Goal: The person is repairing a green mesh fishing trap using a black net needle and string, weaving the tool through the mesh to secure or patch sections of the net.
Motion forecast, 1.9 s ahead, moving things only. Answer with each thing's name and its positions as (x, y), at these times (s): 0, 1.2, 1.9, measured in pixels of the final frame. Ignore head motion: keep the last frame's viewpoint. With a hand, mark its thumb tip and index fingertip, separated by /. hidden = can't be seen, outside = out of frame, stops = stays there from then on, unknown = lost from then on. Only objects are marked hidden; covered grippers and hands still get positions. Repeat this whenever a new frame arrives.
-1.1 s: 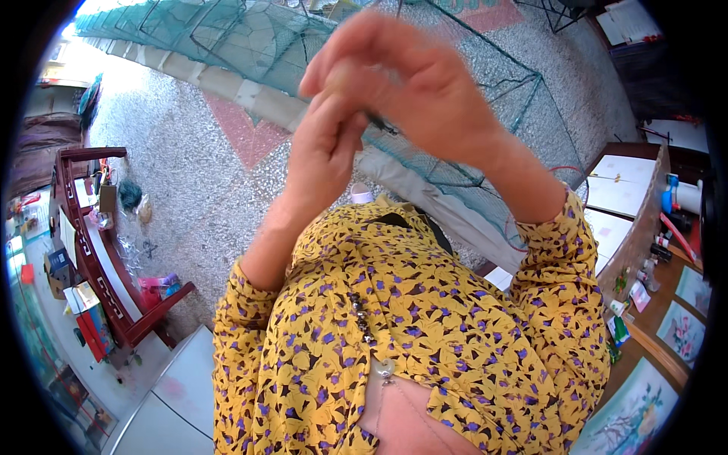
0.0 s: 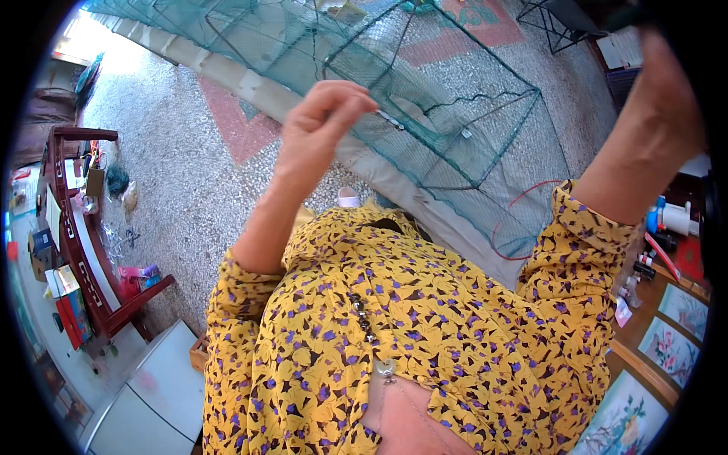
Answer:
dark net needle: (620, 17) (390, 110) (430, 39)
left hand: (360, 103)/(368, 106) (352, 119)/(358, 120) (375, 97)/(375, 99)

